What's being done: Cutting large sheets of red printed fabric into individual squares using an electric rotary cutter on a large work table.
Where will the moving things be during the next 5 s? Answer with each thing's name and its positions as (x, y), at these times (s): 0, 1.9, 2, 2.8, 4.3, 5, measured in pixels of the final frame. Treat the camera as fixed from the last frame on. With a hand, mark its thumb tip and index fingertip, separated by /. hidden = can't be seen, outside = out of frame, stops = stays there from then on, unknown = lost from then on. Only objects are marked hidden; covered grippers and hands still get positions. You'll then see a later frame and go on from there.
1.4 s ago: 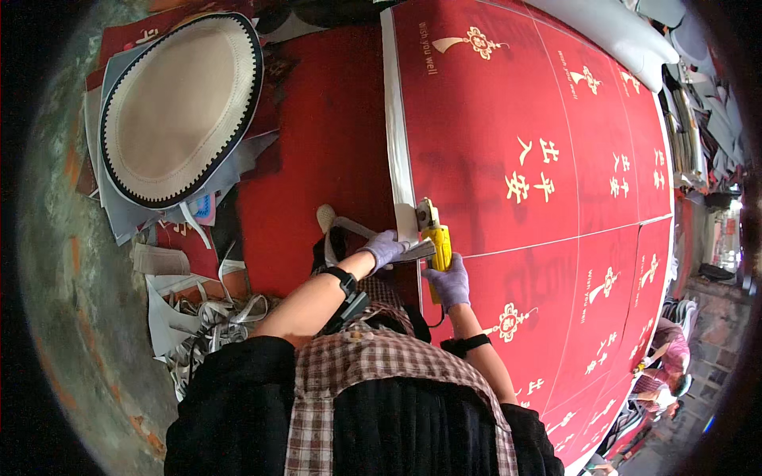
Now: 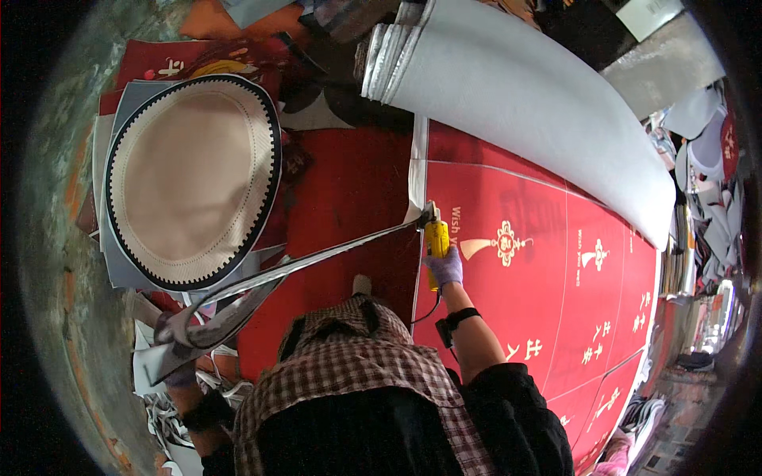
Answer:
yellow electric rotary cutter: (436, 238) (387, 416) (388, 422) (371, 435) hidden (533, 412)
left hand: (197, 332)/(198, 326) (238, 289)/(240, 272) (262, 291)/(268, 273) (377, 299)/(396, 291) (457, 322)/(460, 309) (503, 313)/(498, 308)
right hand: (423, 257)/(439, 251) (365, 422)/(382, 425) (365, 428)/(380, 431) (351, 430)/(357, 440) unknown

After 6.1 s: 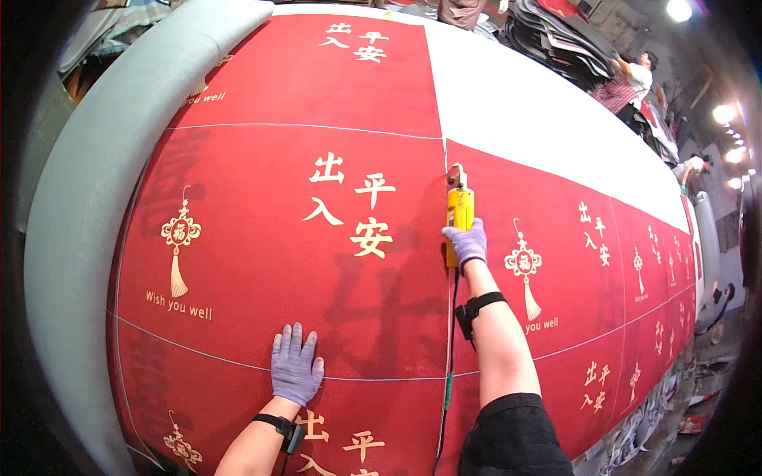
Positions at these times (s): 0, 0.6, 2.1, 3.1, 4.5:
yellow electric rotary cutter: (460, 208) (471, 192) (477, 368) (351, 363) (154, 312)
right hand: (444, 230)/(465, 224) (457, 204)/(469, 200) (504, 383)/(499, 361) (381, 386)/(369, 355) (170, 339)/(164, 312)

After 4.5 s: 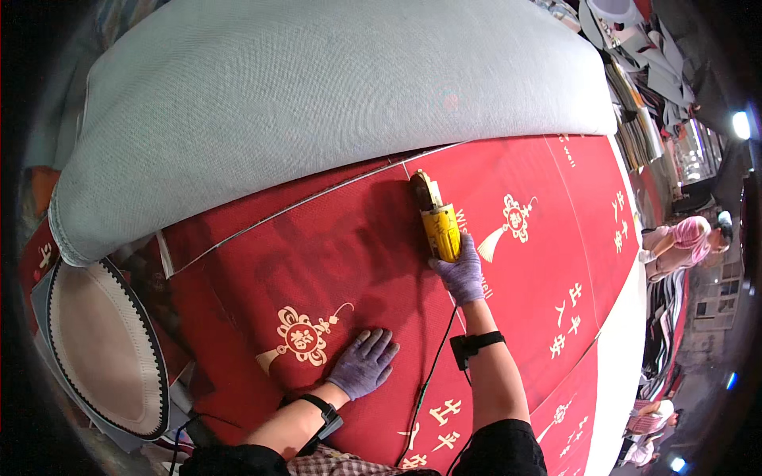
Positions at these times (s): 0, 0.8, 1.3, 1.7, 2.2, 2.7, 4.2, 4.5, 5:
yellow electric rotary cutter: (438, 224) (523, 333) outside outside outside outside outside outside outside
left hand: (391, 369)/(395, 346) (369, 347)/(380, 325) outside outside outside outside outside outside outside
right hand: (428, 260)/(446, 237) (481, 373)/(518, 348) outside outside outside outside outside outside outside

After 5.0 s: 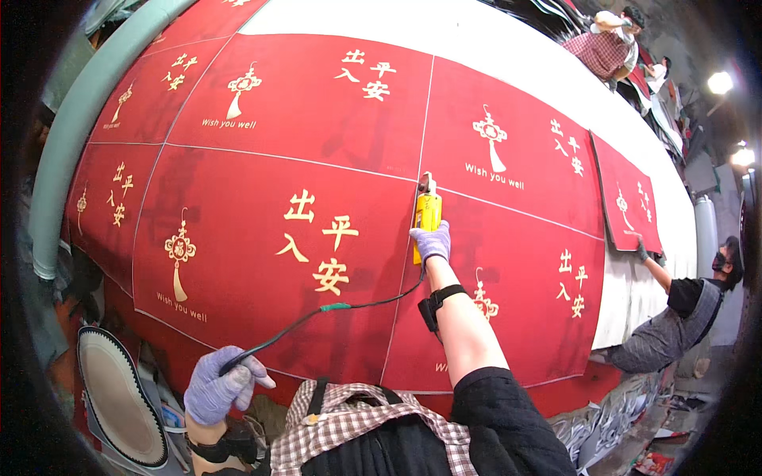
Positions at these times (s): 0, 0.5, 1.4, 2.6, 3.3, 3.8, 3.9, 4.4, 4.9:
yellow electric rotary cutter: (427, 212) (437, 157) (444, 75) (629, 230) (619, 218) (615, 193) (618, 194) (609, 189) (577, 199)
red printed fabric mat: (524, 297) (524, 297) (524, 297) (521, 267) (529, 268) (521, 272) (522, 271) (521, 265) (522, 272)
left hand: (245, 370)/(255, 369) (308, 253)/(295, 252) (361, 192)/(358, 174) (416, 243)/(407, 222) (454, 237)/(445, 220) (578, 222)/(574, 205) (582, 222)/(575, 206) (577, 231)/(576, 227) (570, 241)/(574, 228)
right hand: (413, 231)/(433, 224) (423, 173)/(441, 170) (433, 83)/(447, 83) (628, 246)/(634, 235) (624, 235)/(625, 218) (617, 209)/(618, 195) (619, 209)/(620, 196) (618, 204)/(614, 188) (592, 211)/(586, 197)

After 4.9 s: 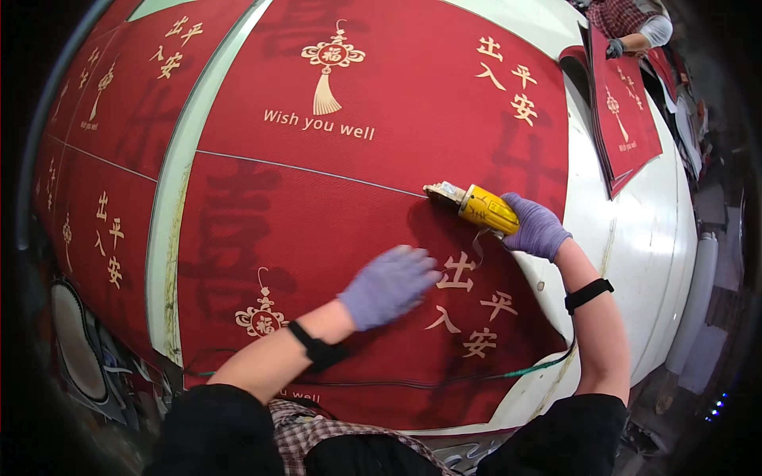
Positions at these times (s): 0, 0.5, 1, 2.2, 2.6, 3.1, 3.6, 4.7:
yellow electric rotary cutter: (481, 208) (462, 197) (400, 175) (198, 170) (189, 173) (151, 161) (122, 149) (83, 134)
left hand: (418, 293)/(431, 271) (249, 268)/(239, 242) (257, 267)/(245, 243) (132, 254)/(126, 244) (122, 248)/(113, 234) (123, 247)/(114, 232) (126, 250)/(121, 234) (75, 217)/(71, 211)
right hand: (508, 239)/(503, 206) (489, 223)/(483, 190) (430, 200)/(423, 166) (208, 189)/(209, 154) (195, 195)/(197, 163) (156, 180)/(161, 150) (124, 166)/(129, 142) (84, 147)/(86, 132)

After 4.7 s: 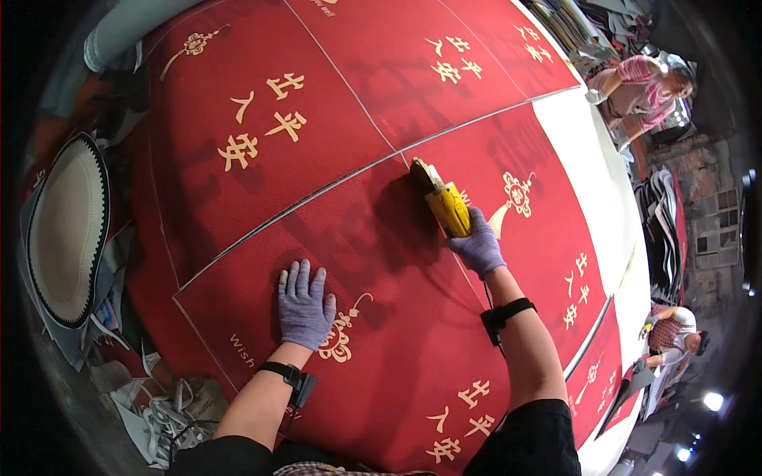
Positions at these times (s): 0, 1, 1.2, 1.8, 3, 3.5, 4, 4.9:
yellow electric rotary cutter: (445, 205) outside outside outside outside hidden hidden hidden
red printed fabric mat: (375, 345) (366, 389) (369, 403) (395, 419) (431, 422) (431, 422) (431, 422) (515, 431)
left hand: (329, 296)/(318, 268) (393, 428)/(391, 396) (375, 395)/(392, 389) (510, 413)/(498, 368) outside outside outside outside
right hand: (445, 239)/(455, 213) outside outside outside outside (423, 463)/(420, 459) outside outside

